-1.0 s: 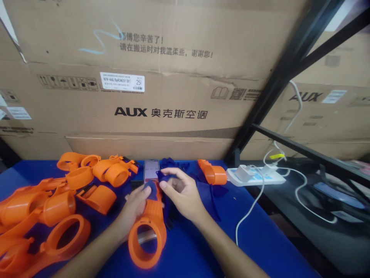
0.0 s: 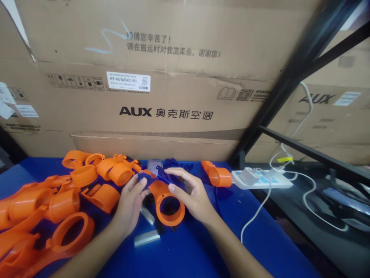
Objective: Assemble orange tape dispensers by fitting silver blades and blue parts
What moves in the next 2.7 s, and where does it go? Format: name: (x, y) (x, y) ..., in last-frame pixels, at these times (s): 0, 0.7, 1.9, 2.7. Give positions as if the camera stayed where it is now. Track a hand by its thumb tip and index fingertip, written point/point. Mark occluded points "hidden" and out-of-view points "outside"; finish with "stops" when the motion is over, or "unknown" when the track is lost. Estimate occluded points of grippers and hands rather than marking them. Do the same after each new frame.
orange tape dispenser: (166, 202) (163, 193) (153, 181) (161, 196)
curved translucent blue guard: (168, 177) (166, 179) (161, 192) (154, 177)
left hand: (147, 177)/(148, 173) (147, 182)/(145, 170) (152, 185)/(144, 175) (143, 174)/(143, 173)
right hand: (168, 184)/(166, 171) (167, 187)/(163, 170) (164, 198)/(160, 176) (174, 174)/(164, 171)

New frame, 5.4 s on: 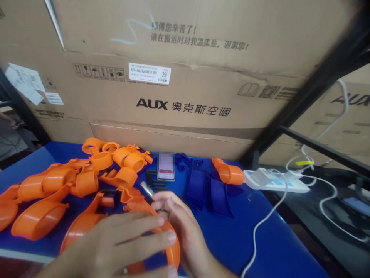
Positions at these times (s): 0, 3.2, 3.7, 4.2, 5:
orange tape dispenser: (147, 224) (154, 196) (157, 203) (161, 206) (161, 206)
silver blade: (148, 190) (179, 167) (182, 167) (181, 168) (173, 167)
left hand: (149, 272)/(175, 270) (155, 162)/(155, 170) (160, 165)/(159, 169) (165, 169)/(164, 167) (163, 169)/(163, 165)
right hand: (168, 197)/(150, 193) (186, 169)/(184, 171) (187, 168)/(185, 168) (186, 170)/(184, 171) (187, 171)/(181, 168)

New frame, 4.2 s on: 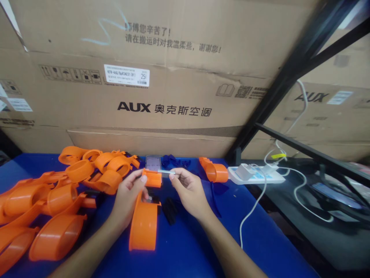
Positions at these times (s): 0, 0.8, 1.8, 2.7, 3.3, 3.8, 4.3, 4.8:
orange tape dispenser: (145, 215) (145, 215) (135, 203) (143, 210) (155, 220) (147, 223) (146, 223) (146, 220)
silver blade: (165, 171) (157, 171) (143, 163) (149, 168) hidden hidden hidden hidden
black plastic clip: hidden hidden hidden (167, 185) (157, 177) (154, 180) (153, 179) (152, 178)
left hand: (147, 175)/(148, 172) (147, 175)/(148, 170) (134, 165)/(134, 182) (144, 171)/(145, 173) (155, 182)/(154, 174) (153, 179)/(152, 179) (151, 178)/(151, 180) (150, 177)/(149, 180)
right hand: (170, 173)/(169, 175) (170, 175)/(164, 172) (177, 178)/(179, 171) (164, 188)/(165, 186) (168, 184)/(161, 176) (173, 176)/(168, 167) (176, 174)/(178, 171) (181, 168)/(180, 167)

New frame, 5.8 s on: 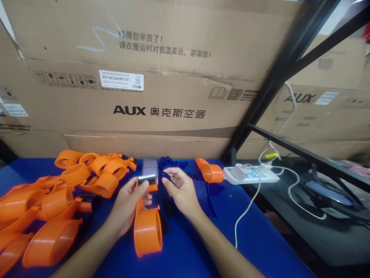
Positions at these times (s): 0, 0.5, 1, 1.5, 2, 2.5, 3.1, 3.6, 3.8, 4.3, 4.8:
orange tape dispenser: (147, 224) (146, 220) (149, 216) (151, 220) (148, 222) (147, 222) (147, 224) (139, 243) (139, 238) (145, 236) (143, 224)
black plastic clip: (147, 180) (145, 178) (142, 176) (143, 179) (143, 180) (142, 180) (142, 181) (149, 189) (151, 187) hidden hidden
small blue side cap: (166, 178) (161, 178) (159, 182) (157, 180) (154, 180) (152, 182) (152, 182) (156, 192) (159, 197) (154, 192) (148, 181)
left hand: (149, 180)/(149, 180) (144, 177)/(147, 176) (142, 177)/(145, 174) (148, 182)/(146, 176) (148, 184)/(146, 177) (147, 184)/(145, 177) (148, 184)/(146, 178) (154, 193)/(146, 170) (154, 195)/(149, 171) (158, 196)/(162, 180) (148, 182)/(152, 181)
right hand: (162, 178)/(165, 172) (158, 182)/(160, 172) (157, 182)/(152, 182) (157, 183)/(155, 172) (157, 187)/(153, 172) (156, 190)/(150, 174) (158, 193)/(152, 173) (160, 186)/(152, 173) (161, 186)/(155, 174) (156, 186)/(162, 182) (175, 175)/(179, 164)

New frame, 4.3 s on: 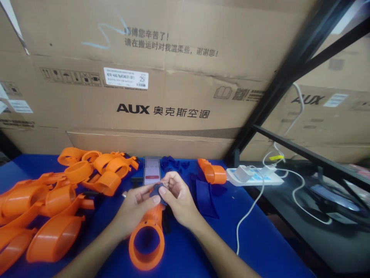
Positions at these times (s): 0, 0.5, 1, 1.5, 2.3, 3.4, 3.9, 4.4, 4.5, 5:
orange tape dispenser: (147, 236) (146, 223) (145, 221) (146, 220) (143, 227) (160, 196) (153, 182) (151, 182) (151, 182) (155, 186)
small blue side cap: (157, 192) (151, 181) (149, 178) (148, 178) (140, 180) (143, 187) hidden hidden hidden hidden
curved translucent blue guard: hidden (181, 193) (183, 192) (184, 188) (168, 185) (167, 185) (161, 192) (159, 193) (159, 192) (166, 184)
left hand: (162, 196)/(165, 180) (151, 181)/(155, 181) (148, 179)/(160, 186) (147, 179)/(158, 182) (144, 178)/(160, 180) (146, 189)/(140, 169) (151, 190)/(143, 170) (150, 187)/(140, 176) (150, 188)/(140, 177) (144, 185)/(144, 170)
right hand: (160, 186)/(165, 182) (177, 175)/(182, 164) (186, 180)/(187, 170) (190, 166)/(190, 161) (171, 177)/(168, 159) (161, 190)/(160, 173) (158, 199)/(159, 178) (157, 201)/(157, 179) (157, 201)/(156, 179) (162, 193)/(163, 171)

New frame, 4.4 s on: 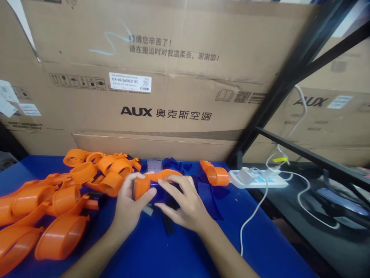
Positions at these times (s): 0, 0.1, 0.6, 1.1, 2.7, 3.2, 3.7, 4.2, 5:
orange tape dispenser: (154, 183) (154, 183) (158, 187) (160, 195) (169, 172) (169, 173) (167, 174) (140, 208) (113, 241)
orange tape dispenser: (83, 173) (83, 173) (83, 173) (83, 173) (84, 173) (82, 171) (75, 165) (122, 169) (125, 170)
black plastic clip: hidden hidden hidden (137, 170) (146, 158) (145, 158) (142, 163) (108, 214) hidden
curved translucent blue guard: (162, 194) (161, 194) (169, 185) (154, 178) hidden hidden hidden hidden hidden
left hand: (153, 188)/(143, 177) (153, 189)/(143, 178) (147, 186)/(147, 172) (146, 177)/(149, 181) (94, 156)/(92, 159) (92, 164)/(87, 166) (82, 152)/(79, 154) (131, 177)/(131, 151) (136, 183)/(136, 156)
right hand: (160, 202)/(160, 181) (160, 202)/(159, 180) (165, 194)/(165, 172) (174, 181)/(163, 174) (181, 168)/(176, 169) (180, 169)/(177, 170) (177, 170)/(173, 172) (151, 203)/(151, 199) (115, 256)/(114, 259)

